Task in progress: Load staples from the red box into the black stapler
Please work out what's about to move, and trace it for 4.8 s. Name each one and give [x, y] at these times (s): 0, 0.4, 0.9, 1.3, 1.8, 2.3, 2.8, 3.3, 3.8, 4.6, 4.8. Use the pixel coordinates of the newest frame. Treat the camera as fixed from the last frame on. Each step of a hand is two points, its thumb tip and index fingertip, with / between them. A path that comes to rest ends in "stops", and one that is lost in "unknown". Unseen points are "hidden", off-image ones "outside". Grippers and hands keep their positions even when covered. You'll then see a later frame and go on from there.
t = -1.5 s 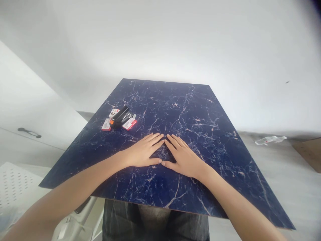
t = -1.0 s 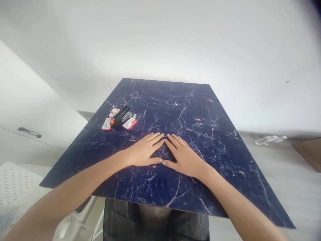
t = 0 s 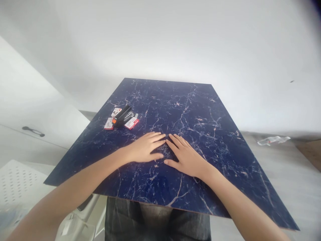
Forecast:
black stapler with orange button: [123, 116] [124, 113] [131, 118] [154, 137] [151, 137] [151, 136] [151, 137] stops
red and white staple box: [132, 123] [132, 123] [137, 127] [152, 148] stops
red and white staple box: [109, 124] [109, 124] [109, 124] [109, 124] [134, 129] [134, 129] [135, 130] stops
small white box with black picture: [116, 112] [118, 111] [134, 121] [148, 130] [148, 129] [153, 128] stops
silver strip of staples: [136, 116] [136, 116] [145, 120] [172, 148] [172, 148] [172, 148] [172, 148] [172, 148] [172, 148] [169, 139] [169, 139]
left hand: [162, 153]/[167, 140] [125, 113]/[124, 106] [135, 120]/[136, 112] [150, 133]/[155, 127] [137, 123]/[136, 124] [146, 125]/[148, 129] [141, 139]/[146, 134] stops

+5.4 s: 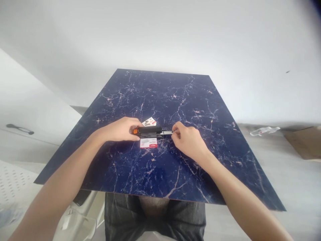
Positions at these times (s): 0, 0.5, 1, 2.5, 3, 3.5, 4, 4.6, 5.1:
black stapler with orange button: [148, 131] [149, 132] [148, 131] [164, 131] stops
red and white staple box: [148, 143] [148, 143] [148, 143] [155, 140] [155, 147] stops
red and white staple box: [129, 126] [129, 126] [129, 126] [129, 126] [133, 130] [148, 135] [155, 138] stops
small white box with black picture: [149, 123] [149, 123] [149, 123] [149, 123] [149, 123] [149, 123] [149, 123] [154, 119] [156, 125]
left hand: [139, 138]/[144, 132] [140, 138]/[144, 133] [142, 138]/[143, 133] [155, 149]/[162, 132] [130, 135]/[144, 125] [150, 143]/[155, 128] [157, 148]/[161, 130] [149, 124]/[153, 117] [153, 132]/[158, 125]
right hand: [176, 134]/[172, 132] [169, 139]/[167, 134] [163, 143]/[162, 135] [163, 137]/[167, 123] [166, 131]/[166, 123] stops

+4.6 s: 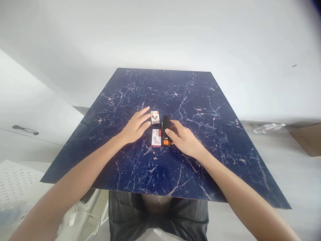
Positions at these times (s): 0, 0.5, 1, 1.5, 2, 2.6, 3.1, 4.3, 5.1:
black stapler with orange button: [166, 130] [166, 130] [166, 130] [166, 130] [175, 127] [231, 111] [239, 105] [236, 113] [236, 113]
red and white staple box: [156, 146] [156, 146] [156, 146] [156, 146] [187, 136] [220, 126] hidden [224, 125] [224, 125]
red and white staple box: [156, 137] [156, 137] [156, 137] [156, 137] [166, 132] [219, 118] [228, 113] [224, 118] [224, 118]
small white box with black picture: [155, 117] [157, 123] [157, 123] [157, 123] [165, 119] [219, 108] [225, 107] [220, 107] [220, 107]
left hand: [150, 122]/[154, 115] [154, 131]/[159, 124] [145, 125]/[148, 118] [147, 138]/[152, 117] [162, 144]/[166, 118] [218, 128]/[218, 105] [207, 127]/[204, 111] unknown
right hand: [167, 129]/[166, 122] [167, 129]/[167, 122] [183, 121]/[183, 126] [176, 135]/[173, 129] [172, 140]/[175, 119] [229, 120]/[233, 109] [224, 112]/[224, 102] [165, 145]/[162, 126] [165, 145]/[163, 127]

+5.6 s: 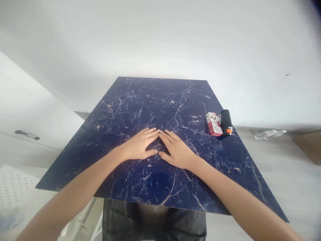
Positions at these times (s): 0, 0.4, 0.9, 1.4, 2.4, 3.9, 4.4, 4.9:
black stapler with orange button: [226, 122] [226, 122] [226, 122] [226, 122] [226, 120] [114, 122] [115, 121] [118, 118]
red and white staple box: [216, 134] [216, 134] [216, 134] [216, 134] [217, 134] [103, 134] hidden hidden
red and white staple box: [216, 127] [216, 127] [216, 127] [216, 127] [216, 127] [104, 129] [106, 124] hidden
small white box with black picture: [212, 116] [212, 116] [212, 116] [212, 116] [212, 117] [110, 116] [112, 116] hidden
left hand: [158, 151]/[162, 133] [158, 155]/[162, 134] [159, 153]/[162, 133] [158, 151]/[162, 134] [154, 137]/[155, 135] [109, 123]/[113, 118] [111, 130]/[117, 121] [119, 121]/[121, 111]
right hand: [160, 153]/[157, 135] [160, 153]/[158, 135] [160, 152]/[157, 135] [160, 152]/[157, 136] [219, 120]/[223, 124] [126, 113]/[124, 113] [128, 118]/[121, 116] [130, 112]/[126, 110]

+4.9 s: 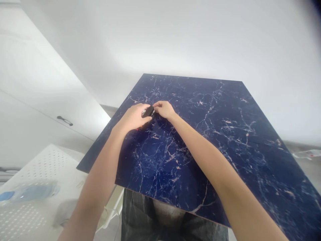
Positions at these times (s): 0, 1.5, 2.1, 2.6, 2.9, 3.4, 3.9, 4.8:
red and white staple box: hidden hidden hidden [136, 118] [136, 106] [146, 115] [157, 125] [157, 125]
left hand: [150, 117]/[152, 107] [150, 115]/[153, 104] [150, 114]/[152, 104] [137, 124]/[139, 114] [140, 113]/[139, 105] [169, 127]/[164, 123] [189, 154]/[190, 135] [190, 156]/[192, 138]
right hand: [157, 108]/[153, 107] [162, 105]/[160, 102] [158, 114]/[151, 106] [175, 132]/[167, 125] [190, 148]/[182, 143] [193, 151]/[184, 146] [185, 159]/[188, 136] [185, 161]/[187, 137]

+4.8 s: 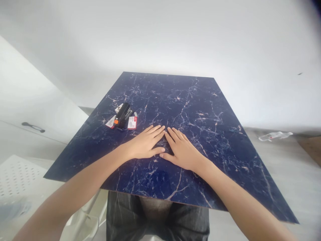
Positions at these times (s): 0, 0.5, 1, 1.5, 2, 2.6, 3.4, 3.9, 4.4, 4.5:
black stapler with orange button: [122, 114] [122, 114] [122, 114] [122, 114] [122, 114] [127, 112] [148, 137] [150, 138] [152, 138] [155, 137]
red and white staple box: [132, 123] [132, 123] [132, 123] [132, 123] [132, 123] [134, 125] [149, 149] stops
silver strip of staples: [135, 114] [135, 114] [135, 114] [135, 114] [135, 114] [138, 115] [160, 143] [161, 144] [164, 151] [166, 152]

